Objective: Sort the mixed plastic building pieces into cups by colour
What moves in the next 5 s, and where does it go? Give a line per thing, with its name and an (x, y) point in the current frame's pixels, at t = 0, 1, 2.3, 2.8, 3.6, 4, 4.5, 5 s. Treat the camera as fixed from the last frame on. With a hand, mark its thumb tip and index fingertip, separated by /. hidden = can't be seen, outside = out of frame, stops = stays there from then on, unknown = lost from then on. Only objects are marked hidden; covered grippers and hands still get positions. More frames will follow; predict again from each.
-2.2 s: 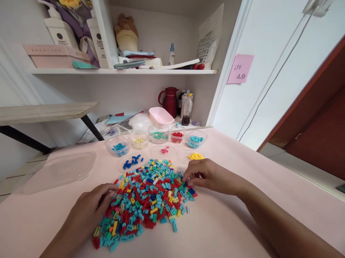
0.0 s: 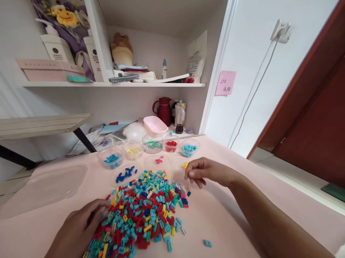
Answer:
light blue brick: (208, 243) (208, 243) (186, 216) (186, 216) hidden hidden hidden hidden
small pink piece: (189, 193) (189, 193) (189, 193) (189, 193) (189, 193) (189, 193) (182, 206) (182, 207)
right hand: (190, 173)/(188, 178) (194, 219)/(184, 217) (192, 218)/(190, 220) (193, 217)/(188, 218) (202, 142)/(199, 142) (189, 194)/(182, 195) (190, 207)/(185, 207) (185, 209)/(184, 208)

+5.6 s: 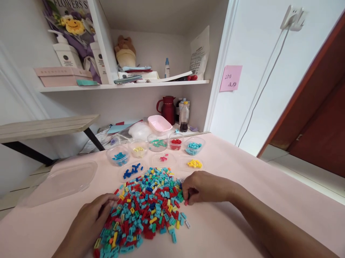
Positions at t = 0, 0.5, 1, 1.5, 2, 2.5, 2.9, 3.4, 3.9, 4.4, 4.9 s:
small pink piece: (186, 203) (186, 203) (186, 203) (185, 204) (187, 193) hidden hidden hidden hidden hidden hidden
small pink piece: hidden hidden hidden hidden hidden (187, 192) (187, 192) (187, 192) (187, 195) (186, 196) (166, 159)
left hand: (115, 201)/(119, 202) (115, 202)/(118, 201) (116, 202)/(119, 200) (117, 203)/(120, 201) (110, 204)/(118, 207) (107, 201)/(114, 205) (108, 199)/(115, 201) (111, 199)/(116, 199) stops
right hand: (192, 203)/(189, 203) (191, 187)/(185, 193) (193, 192)/(190, 198) (190, 208)/(191, 204) (187, 190)/(185, 192) (172, 155)/(172, 157) (182, 168)/(180, 171) (195, 187)/(190, 188) (191, 196)/(188, 198) (189, 199)/(188, 202) (169, 157)/(168, 156)

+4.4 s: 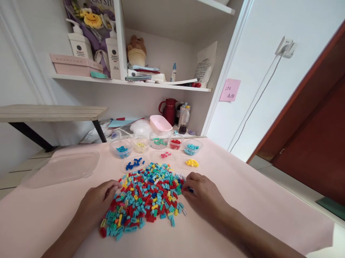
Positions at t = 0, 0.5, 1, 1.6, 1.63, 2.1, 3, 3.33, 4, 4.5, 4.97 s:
small pink piece: (183, 190) (167, 155) hidden hidden hidden hidden hidden hidden hidden hidden hidden
right hand: (187, 191)/(186, 194) (171, 154)/(169, 153) (186, 165)/(181, 167) (189, 181)/(181, 179) (189, 182)/(181, 180) (187, 183)/(183, 183) (159, 167)/(156, 168) (143, 160)/(139, 158) (180, 169)/(176, 173) (191, 179)/(184, 178) (191, 181)/(186, 184)

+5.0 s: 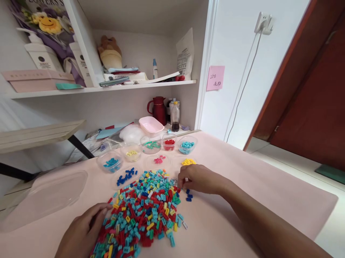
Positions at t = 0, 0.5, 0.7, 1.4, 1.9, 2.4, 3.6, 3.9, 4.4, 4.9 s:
right hand: (187, 187)/(182, 190) (185, 194)/(181, 191) (185, 192)/(181, 190) (191, 146)/(188, 145) (196, 141)/(192, 139) (181, 175)/(175, 177) (181, 184)/(182, 190) (178, 182)/(170, 180) (178, 186)/(173, 184) (178, 186)/(174, 186)

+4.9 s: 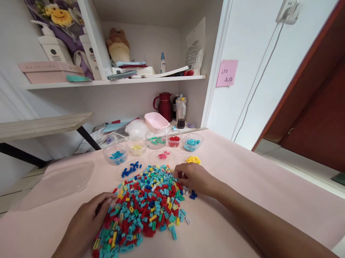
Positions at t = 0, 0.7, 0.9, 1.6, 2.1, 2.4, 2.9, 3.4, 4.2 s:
right hand: (182, 182)/(177, 181) (183, 171)/(178, 173) (185, 160)/(184, 161) (207, 136)/(205, 135) (185, 174)/(179, 173) (182, 181)/(176, 178) (183, 178)/(176, 178) (208, 135)/(205, 132) (180, 177)/(171, 179)

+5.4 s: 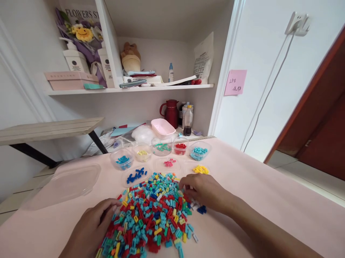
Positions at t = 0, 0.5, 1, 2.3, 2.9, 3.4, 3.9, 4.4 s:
dark blue long brick: (201, 204) (201, 204) (201, 204) (201, 204) (204, 205) (187, 190) stops
right hand: (191, 191)/(182, 193) (193, 188)/(186, 191) (192, 193)/(182, 189) (216, 147)/(210, 146) (217, 225)/(200, 202) (190, 185)/(183, 185) (200, 185)/(197, 190) (192, 184)/(183, 184)

